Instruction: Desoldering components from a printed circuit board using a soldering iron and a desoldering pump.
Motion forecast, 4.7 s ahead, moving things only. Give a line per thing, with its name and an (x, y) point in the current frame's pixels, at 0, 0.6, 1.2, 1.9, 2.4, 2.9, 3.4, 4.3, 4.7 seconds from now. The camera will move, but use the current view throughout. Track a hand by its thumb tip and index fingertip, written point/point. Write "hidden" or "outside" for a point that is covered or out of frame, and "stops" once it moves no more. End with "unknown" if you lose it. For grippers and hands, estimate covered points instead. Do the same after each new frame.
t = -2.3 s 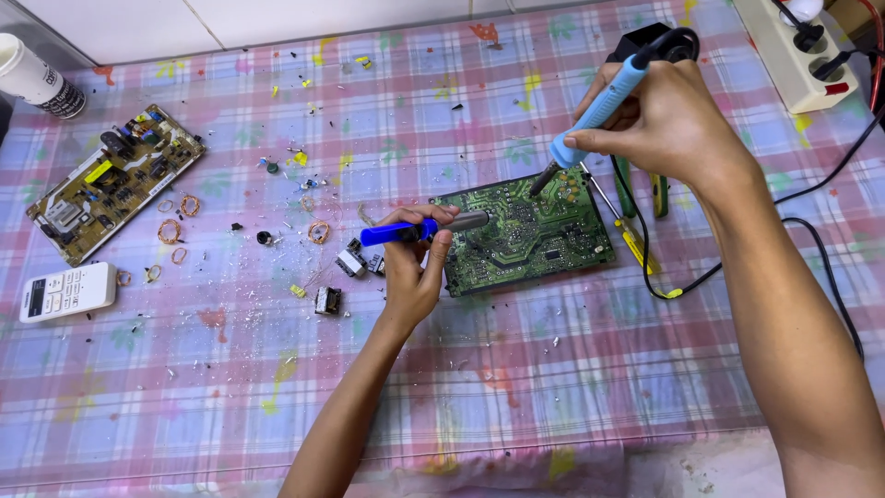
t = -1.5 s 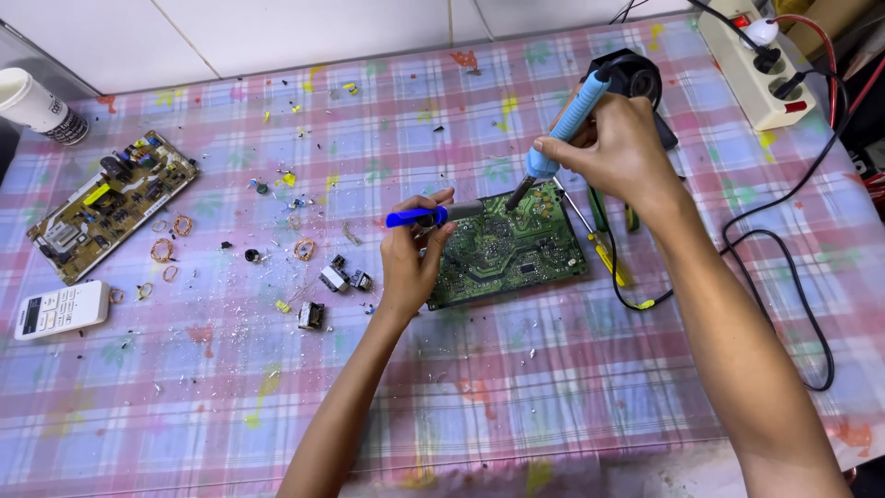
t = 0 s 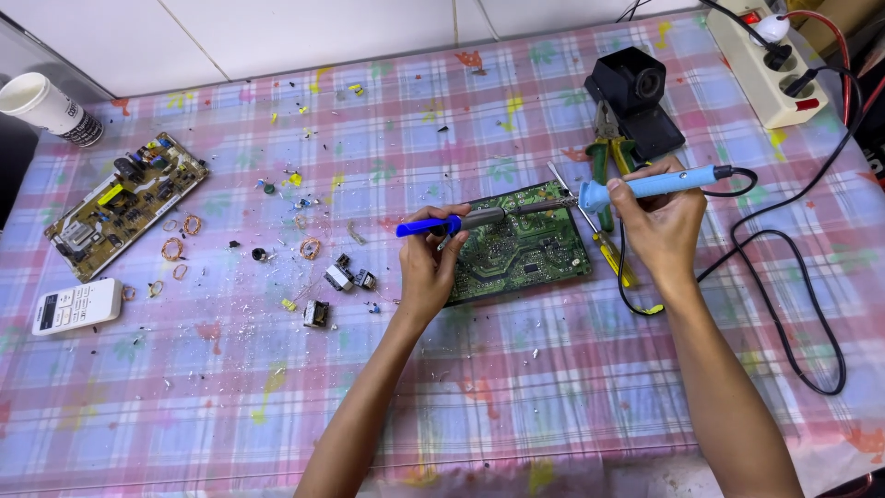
light blue soldering iron: (629, 190) (666, 180) (654, 186) (630, 196) (616, 167) (561, 131) (549, 142) (539, 131) (530, 129)
blue and grey desoldering pump: (451, 224) (480, 202) (454, 174) (381, 208) (367, 206) (447, 243) (471, 271) (342, 236) (334, 222)
left hand: (463, 231)/(448, 220) (492, 215)/(486, 192) (475, 181)/(471, 171) (399, 207)/(381, 199) (385, 204)/(368, 195) (465, 258)/(455, 245) (508, 277)/(491, 270) (308, 218)/(357, 248) (334, 217)/(311, 231)
right hand: (611, 179)/(625, 185) (664, 165)/(678, 175) (654, 169)/(668, 179) (629, 181)/(646, 189) (607, 158)/(621, 158) (538, 133)/(558, 146) (525, 151)/(556, 155) (526, 157)/(530, 144) (516, 155)/(519, 146)

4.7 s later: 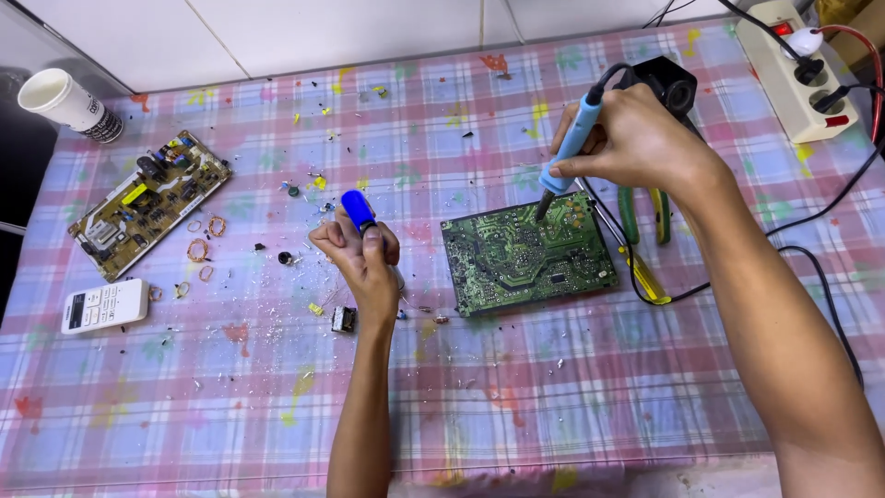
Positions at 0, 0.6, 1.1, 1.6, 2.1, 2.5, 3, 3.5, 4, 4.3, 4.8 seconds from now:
light blue soldering iron: (570, 148) (575, 145) (645, 186) (660, 230) (660, 228) (661, 230) (704, 223) (675, 230) (669, 230) (668, 230) (659, 230)
blue and grey desoldering pump: (371, 235) (407, 221) (468, 231) (485, 233) (484, 232) (488, 235) (516, 181) (412, 228) (419, 229) (420, 228) (429, 232)
left hand: (371, 231)/(348, 243) (425, 225)/(394, 218) (484, 240)/(461, 224) (498, 242)/(477, 226) (496, 241)/(475, 228) (498, 244)/(479, 230) (525, 194)/(522, 168) (427, 231)/(406, 221) (433, 233)/(415, 222) (434, 234)/(416, 223) (444, 238)/(423, 226)
right hand: (554, 173)/(557, 163) (551, 155)/(574, 168) (634, 179)/(642, 176) (659, 218)/(668, 223) (662, 217)/(671, 224) (664, 218)/(676, 223) (712, 210)/(724, 221) (678, 219)/(692, 226) (673, 219)/(685, 225) (673, 217)/(684, 225) (663, 220)/(673, 224)

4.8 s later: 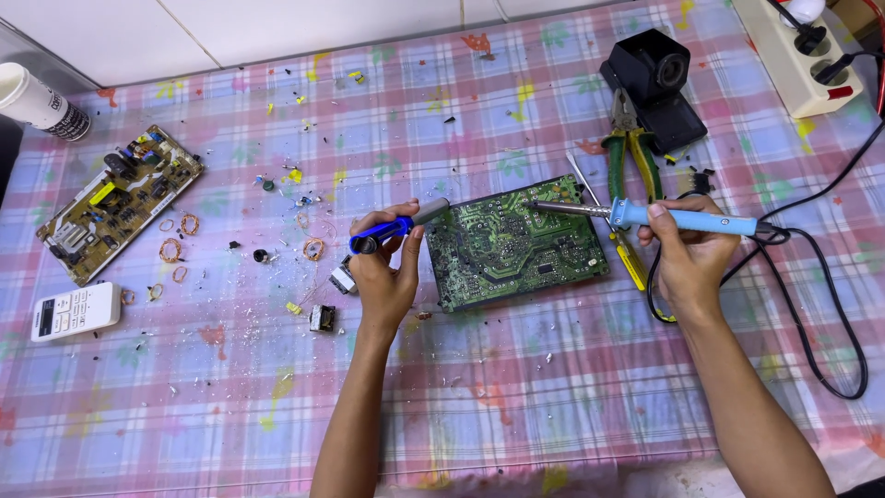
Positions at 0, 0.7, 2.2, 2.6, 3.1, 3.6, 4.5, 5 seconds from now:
light blue soldering iron: (649, 216) (581, 126) (546, 111) (546, 115) (539, 115) (533, 126) (555, 124) (541, 124)
blue and grey desoldering pump: (401, 225) (386, 224) (368, 220) (349, 223) (328, 235) (321, 263) (318, 240) (393, 228)
left hand: (418, 231)/(394, 219) (401, 229)/(377, 216) (383, 218)/(356, 212) (369, 217)/(338, 209) (349, 225)/(343, 216) (287, 266)/(338, 265) (334, 233)/(296, 218) (411, 235)/(377, 219)
right hand: (653, 204)/(662, 208) (561, 124)/(576, 138) (523, 121)/(548, 133) (522, 121)/(548, 132) (513, 133)/(541, 134) (514, 143)/(533, 140) (535, 146)/(545, 134) (517, 145)/(535, 148)

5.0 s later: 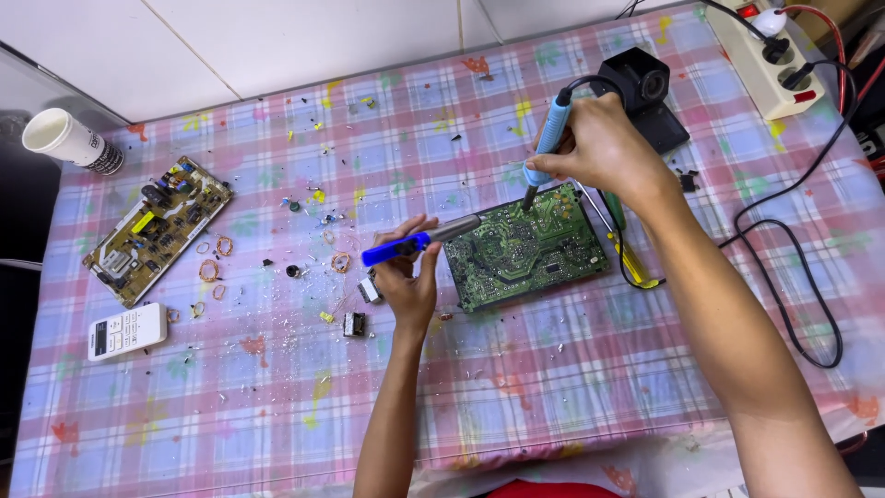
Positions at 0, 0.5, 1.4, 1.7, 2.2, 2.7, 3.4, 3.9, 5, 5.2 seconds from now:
light blue soldering iron: (546, 144) (551, 150) (552, 144) (542, 148) (543, 145) (552, 144) (630, 174) (664, 178) (642, 210) (639, 209)
blue and grey desoldering pump: (420, 241) (446, 243) (445, 242) (449, 243) (450, 243) (459, 242) (469, 235) (485, 225) (415, 232) (413, 231)
left hand: (436, 246)/(406, 233) (461, 247)/(434, 228) (460, 248)/(441, 232) (464, 253)/(444, 235) (463, 254)/(445, 234) (472, 253)/(452, 237) (478, 245)/(455, 235) (496, 238)/(483, 217) (431, 236)/(410, 228) (428, 235)/(407, 227)
right hand: (526, 163)/(542, 164) (537, 169)/(541, 164) (527, 161)/(553, 169) (523, 164)/(556, 175) (519, 158)/(556, 174) (528, 155)/(558, 170) (617, 176)/(619, 169) (657, 168)/(664, 168) (645, 196)/(652, 205) (643, 197)/(649, 203)

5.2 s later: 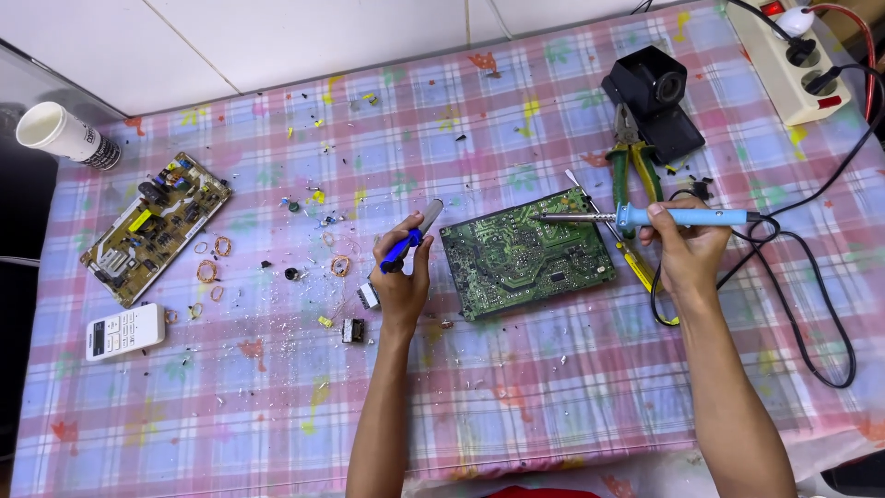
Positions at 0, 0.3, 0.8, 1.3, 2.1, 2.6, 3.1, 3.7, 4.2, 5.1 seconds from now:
light blue soldering iron: (647, 217) (639, 198) (594, 155) (566, 150) (581, 208) (593, 291) (623, 264) (665, 212) (660, 222) (655, 221)
blue and grey desoldering pump: (413, 237) (410, 234) (408, 233) (405, 240) (392, 248) (389, 246) (390, 247) (395, 246) (394, 246) (452, 265)
left hand: (429, 241)/(407, 234) (426, 239)/(404, 231) (421, 233)/(401, 233) (421, 239)/(398, 238) (408, 245)/(382, 242) (404, 241)/(377, 238) (407, 242)/(381, 239) (411, 249)/(384, 240) (412, 249)/(386, 239) (468, 273)/(451, 254)
right hand: (652, 204)/(658, 211) (637, 189)/(644, 186) (584, 164)/(582, 154) (554, 161)/(560, 152) (571, 212)/(576, 212) (585, 289)/(583, 291) (616, 268)/(621, 262) (673, 201)/(677, 207) (670, 209)/(674, 218) (661, 206)/(669, 215)

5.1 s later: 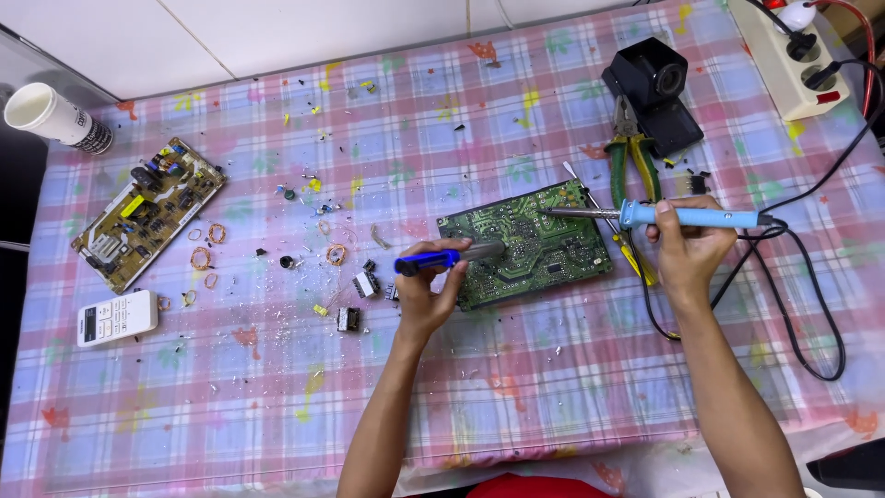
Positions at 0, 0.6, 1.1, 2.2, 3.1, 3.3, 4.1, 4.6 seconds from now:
light blue soldering iron: (654, 216) (658, 217) (658, 215) (631, 227) (655, 252) (654, 234) (580, 161) (569, 157)
right hand: (661, 200)/(668, 210) (668, 201)/(673, 213) (666, 200)/(672, 211) (620, 225)/(629, 220) (648, 241)/(651, 245) (657, 227)/(665, 228) (560, 178)/(573, 166) (554, 174)/(562, 165)

